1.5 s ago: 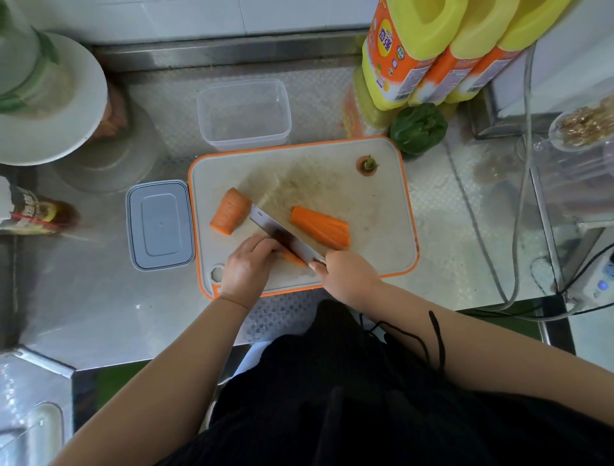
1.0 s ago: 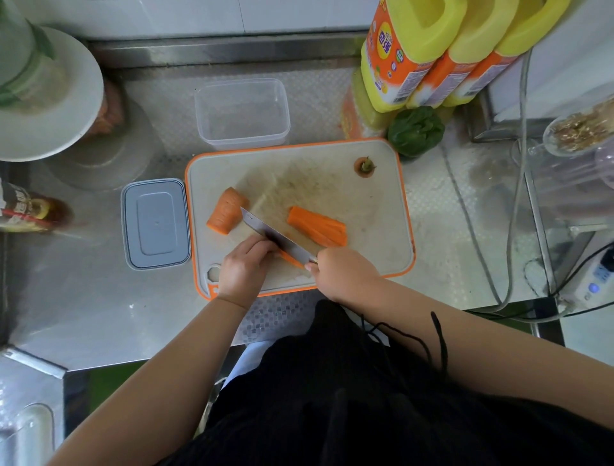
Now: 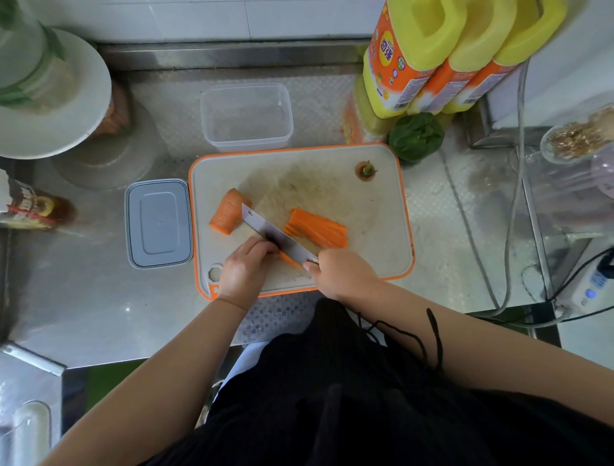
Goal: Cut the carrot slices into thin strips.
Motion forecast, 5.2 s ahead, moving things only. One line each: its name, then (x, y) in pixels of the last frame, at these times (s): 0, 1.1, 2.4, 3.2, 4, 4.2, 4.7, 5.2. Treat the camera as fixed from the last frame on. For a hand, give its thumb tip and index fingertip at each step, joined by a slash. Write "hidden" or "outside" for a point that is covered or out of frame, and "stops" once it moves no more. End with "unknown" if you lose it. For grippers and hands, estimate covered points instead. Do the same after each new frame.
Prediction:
steel kitchen knife: (278, 236) (275, 242) (290, 233) (303, 269) (285, 264) (331, 238) (329, 207) (328, 213)
bunch of thinly cut carrot pieces: (289, 258) (285, 257) (291, 257) (300, 248) (294, 244) (297, 250) stops
left hand: (268, 251)/(273, 250) (265, 252)/(273, 251) (271, 253)/(273, 249) (299, 256)/(306, 238) (286, 216)/(300, 223) (271, 189)/(279, 182) (281, 266)/(289, 229) (295, 250)/(295, 230)
right hand: (307, 259)/(325, 275) (302, 266)/(315, 277) (315, 260)/(333, 278) (323, 277)/(333, 260) (322, 275)/(328, 262) (347, 261)/(351, 254) (358, 246)/(362, 239) (356, 250)/(363, 244)

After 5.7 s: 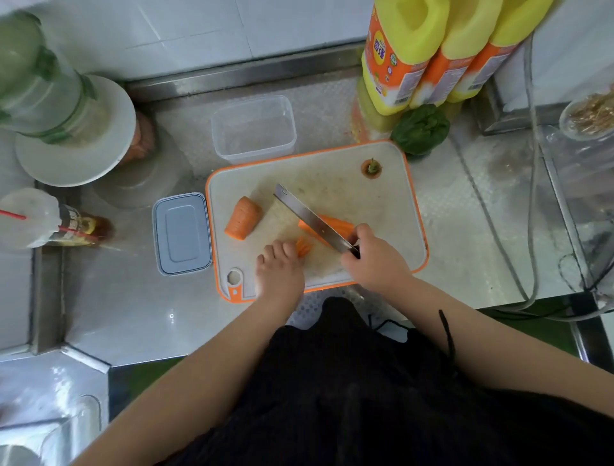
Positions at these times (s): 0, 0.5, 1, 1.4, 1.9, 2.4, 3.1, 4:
steel kitchen knife: (313, 220) (310, 232) (303, 241) (302, 243) (300, 239) (302, 244) (304, 239) (296, 250)
left hand: (290, 262)/(288, 257) (301, 265)/(283, 246) (298, 258)/(294, 256) (300, 259)/(294, 257) (299, 257)/(296, 257) (297, 262)/(293, 260) (298, 257)/(296, 260) (294, 259)/(290, 259)
right hand: (345, 250)/(350, 241) (338, 256)/(346, 254) (334, 264)/(341, 266) (333, 267)/(340, 270) (328, 260)/(339, 267) (330, 266)/(339, 270) (328, 263)/(339, 271) (325, 272)/(333, 275)

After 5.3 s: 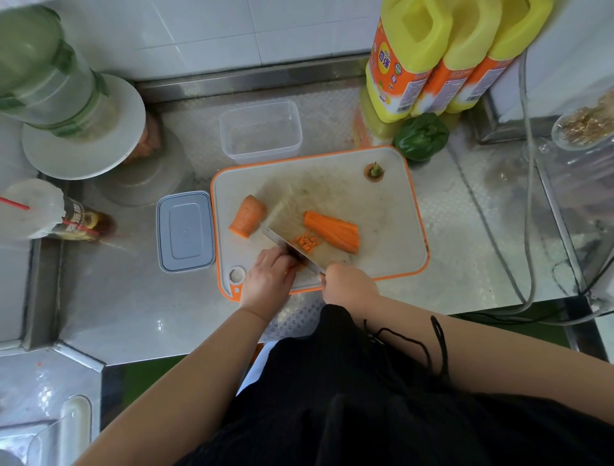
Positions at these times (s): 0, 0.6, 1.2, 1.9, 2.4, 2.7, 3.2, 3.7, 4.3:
steel kitchen knife: (293, 251) (289, 246) (283, 250) (282, 256) (284, 245) (278, 255) (277, 259) (283, 258) (299, 230)
bunch of thinly cut carrot pieces: (305, 245) (301, 250) (300, 249) (299, 248) (300, 247) (297, 248) (296, 249) (300, 246) (300, 257)
left hand: (295, 264)/(294, 264) (290, 268)/(285, 265) (290, 265)/(289, 265) (284, 268)/(284, 270) (281, 269)/(283, 270) (279, 271)/(278, 273) (281, 271)/(280, 275) (279, 278)/(277, 268) (288, 264)/(289, 252)
right hand: (325, 278)/(329, 282) (319, 270)/(328, 280) (319, 277)/(320, 280) (318, 280)/(323, 285) (309, 268)/(324, 279) (310, 275)/(320, 285) (317, 285)/(316, 285) (319, 272)/(330, 280) (325, 253)/(342, 266)

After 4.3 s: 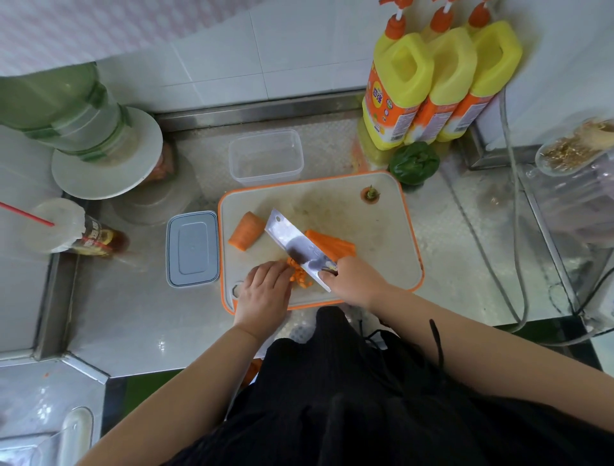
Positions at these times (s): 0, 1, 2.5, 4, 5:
steel kitchen knife: (298, 247) (306, 286) (316, 280) (337, 225) (322, 246)
bunch of thinly cut carrot pieces: (299, 273) (301, 264) (299, 264) hidden (335, 223)
stack of long carrot slices: (333, 245) (333, 245) (329, 206) (297, 248) (305, 265)
left hand: (288, 280)/(289, 268) (284, 268)/(282, 274) (328, 216)/(323, 198) (297, 258)/(291, 242) (292, 263)/(302, 253)
right hand: (322, 269)/(338, 281) (347, 307)/(354, 286) (346, 298)/(362, 298) (359, 245)/(370, 259) (349, 264)/(363, 274)

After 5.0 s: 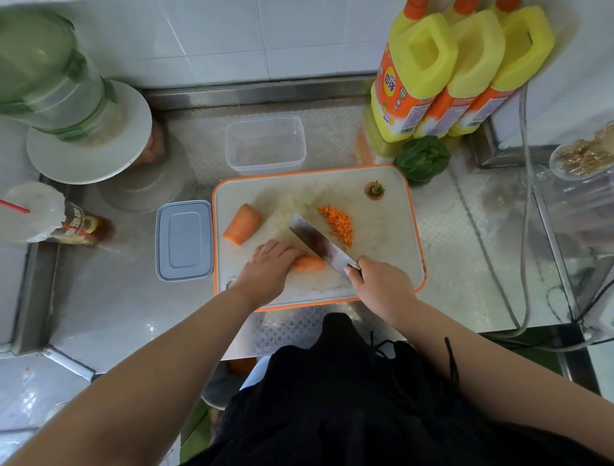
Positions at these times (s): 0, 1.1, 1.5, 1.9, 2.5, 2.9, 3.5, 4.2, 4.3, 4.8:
steel kitchen knife: (322, 244) (324, 237) (326, 237) (328, 237) (329, 232) (330, 231) (320, 223) (313, 245) (313, 244) (323, 236)
stack of long carrot slices: (303, 262) (306, 265) (308, 268) (305, 267) (307, 268) (306, 268) (295, 295) stops
small stack of long carrot slices: hidden hidden (308, 261) (308, 252) (302, 242) (302, 242) (308, 245) (311, 259) (311, 260) (315, 263)
left hand: (290, 260)/(300, 250) (288, 269)/(296, 256) (301, 262)/(310, 255) (303, 253)/(306, 243) (299, 286)/(300, 263) (297, 277)/(300, 260) (296, 255)/(293, 243) (292, 257)/(291, 245) (293, 256)/(292, 245) (303, 264)/(310, 255)
right hand: (350, 264)/(365, 275) (352, 258)/(368, 269) (355, 258)/(371, 272) (356, 257)/(374, 271) (357, 255)/(374, 268) (357, 255)/(373, 267) (348, 243)/(362, 251) (344, 263)/(360, 273) (345, 263)/(359, 274) (345, 260)/(364, 271)

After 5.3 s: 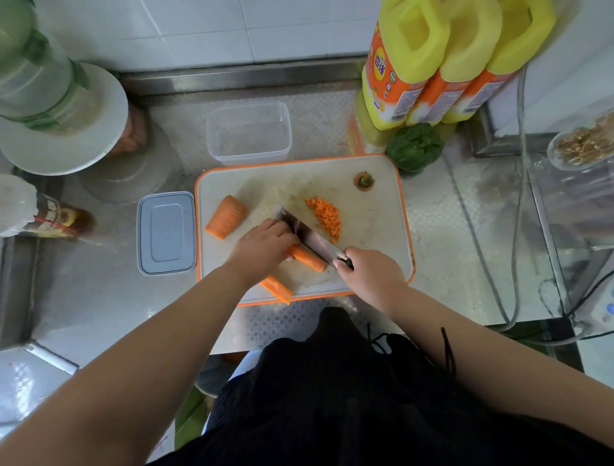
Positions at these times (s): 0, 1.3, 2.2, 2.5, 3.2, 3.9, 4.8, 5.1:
steel kitchen knife: (309, 236) (295, 240) (292, 237) (294, 240) (287, 248) (313, 263) (293, 242) (292, 244)
left hand: (286, 263)/(293, 246) (293, 254)/(295, 252) (292, 254)/(294, 254) (292, 255)/(294, 253) (286, 255)/(285, 253) (330, 231)/(297, 245) (286, 263)/(291, 257) (287, 257)/(290, 257)
right hand: (338, 257)/(356, 270) (334, 267)/(332, 269) (327, 264)/(330, 270) (320, 268)/(334, 275) (326, 280)/(334, 264) (320, 264)/(331, 269) (323, 266)/(337, 276) (323, 263)/(335, 274)

